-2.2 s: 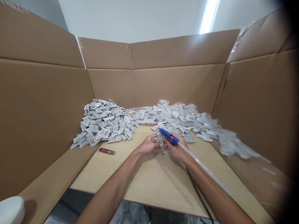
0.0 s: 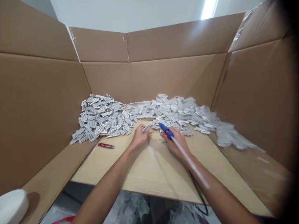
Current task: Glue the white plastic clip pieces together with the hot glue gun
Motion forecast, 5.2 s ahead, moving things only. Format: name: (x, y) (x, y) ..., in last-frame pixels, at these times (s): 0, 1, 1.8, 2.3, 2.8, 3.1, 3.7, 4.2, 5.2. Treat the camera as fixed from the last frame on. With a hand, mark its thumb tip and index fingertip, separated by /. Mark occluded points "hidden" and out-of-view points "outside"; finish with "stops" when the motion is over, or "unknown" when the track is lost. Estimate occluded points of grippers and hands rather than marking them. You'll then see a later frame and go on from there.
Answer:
blue hot glue gun: (166, 131) (165, 131) (156, 135) (168, 128) (162, 131) (161, 132) (154, 137) (167, 125) (166, 129)
white plastic clip: (147, 128) (151, 135) (148, 133) hidden hidden hidden hidden hidden hidden
white plastic clip: hidden hidden hidden hidden hidden (147, 131) (138, 124) (152, 128) (151, 131)
left hand: (152, 129)/(148, 129) (153, 129)/(151, 131) (150, 131)/(148, 134) (136, 118)/(132, 116) (158, 132)/(156, 136) (147, 132)/(145, 131) (144, 126)/(137, 125) (155, 133)/(153, 128) (155, 129)/(154, 128)
right hand: (163, 132)/(165, 132) (160, 132)/(164, 140) (160, 136)/(159, 136) (164, 130)/(166, 131) (159, 139)/(159, 135) (158, 140)/(158, 137) (158, 143)/(156, 140) (161, 130)/(161, 129) (159, 131)/(162, 134)

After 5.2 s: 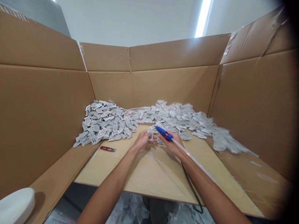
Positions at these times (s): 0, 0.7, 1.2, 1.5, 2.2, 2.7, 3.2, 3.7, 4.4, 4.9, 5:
blue hot glue gun: (164, 134) (161, 136) (162, 136) (160, 135) (164, 135) (164, 134) (162, 137) (163, 134) (161, 136) (150, 147) (151, 144)
white plastic clip: (151, 136) (150, 133) (151, 134) (151, 135) (152, 137) (151, 137) (151, 138) (153, 139) (156, 140) hidden hidden
right hand: (159, 135)/(161, 138) (157, 139)/(160, 143) (157, 138)/(160, 143) (161, 139)/(161, 137) (159, 136)/(162, 143) (159, 136)/(162, 143) (158, 138)/(160, 142) (161, 137)/(164, 138) (158, 144)/(159, 140) (153, 156)/(153, 152) (154, 154)/(153, 152)

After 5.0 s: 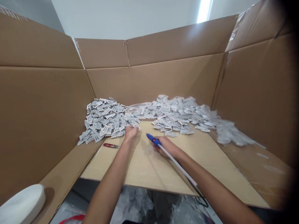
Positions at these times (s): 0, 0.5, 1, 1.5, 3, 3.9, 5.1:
blue hot glue gun: (153, 140) (173, 125) (174, 127) (167, 127) (162, 131) (169, 129) (166, 131)
white plastic clip: (136, 127) (154, 127) (158, 128) (150, 127) (152, 126) (155, 130) (152, 135)
left hand: (139, 128)/(136, 127) (156, 130)/(151, 124) (163, 130)/(156, 126) (156, 129)/(151, 125) (157, 128)/(154, 126) (155, 128)/(154, 130) (154, 133)/(152, 135)
right hand: (156, 149)/(155, 147) (163, 128)/(165, 132) (164, 129)/(164, 131) (162, 128)/(165, 134) (162, 133)/(165, 133) (164, 129)/(166, 136) (162, 132)/(167, 135)

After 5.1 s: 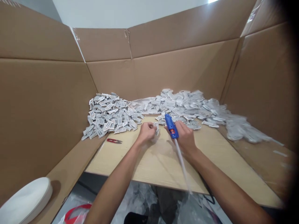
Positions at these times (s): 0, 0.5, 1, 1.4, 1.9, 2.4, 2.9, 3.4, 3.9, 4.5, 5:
blue hot glue gun: (171, 126) (175, 124) (171, 123) (161, 129) (171, 121) (177, 119) (172, 120) (173, 121) (169, 125) (168, 124) (164, 125)
white plastic clip: hidden hidden hidden (145, 125) (147, 122) (159, 124) (160, 125) (153, 121) stops
left hand: (159, 128)/(156, 131) (144, 115)/(140, 112) (162, 124)/(161, 128) (150, 124)/(147, 124) (151, 122)/(146, 120) (165, 128)/(162, 121) (167, 125)/(159, 123) (156, 120)/(156, 122) (161, 127)/(161, 122) (162, 126)/(160, 122) (159, 125)/(156, 122)
right hand: (168, 127)/(172, 131) (170, 128)/(174, 129) (168, 131)/(168, 129) (160, 136)/(160, 133) (163, 129)/(166, 128) (167, 123)/(169, 124) (166, 125)/(170, 125) (167, 122)/(167, 128) (164, 126)/(163, 130) (163, 126)/(168, 137) (166, 129)/(165, 128)

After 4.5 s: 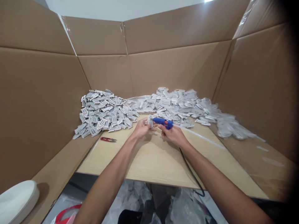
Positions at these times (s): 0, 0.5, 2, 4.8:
blue hot glue gun: (163, 123) (160, 123) (164, 124) (165, 129)
left hand: (158, 124)/(156, 120) (155, 123)/(152, 120) (152, 120)/(150, 125) (123, 106)/(119, 91)
right hand: (159, 124)/(163, 135) (161, 127)/(161, 126) (159, 125)/(165, 135) (160, 131)/(162, 131)

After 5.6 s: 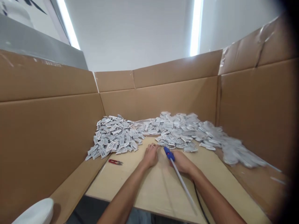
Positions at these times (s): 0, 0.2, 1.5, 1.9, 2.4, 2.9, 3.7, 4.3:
blue hot glue gun: (169, 154) (174, 152) (182, 142) (177, 144) (176, 143) (176, 144) (171, 145) (170, 147)
white plastic clip: hidden hidden (158, 146) (164, 147) (166, 148) (165, 149) (159, 144) (159, 146)
left hand: (156, 152)/(161, 147) (161, 153)/(166, 151) (162, 146)/(162, 142) (167, 149)/(165, 143) (170, 150)/(168, 146) (170, 149)/(165, 146) (165, 147)/(163, 146) (164, 149)/(162, 148)
right hand: (172, 162)/(171, 162) (175, 159)/(173, 158) (173, 147)/(175, 145) (171, 148)/(172, 147) (171, 149)/(172, 147) (171, 149)/(174, 148) (167, 146)/(167, 152) (166, 148)/(166, 153)

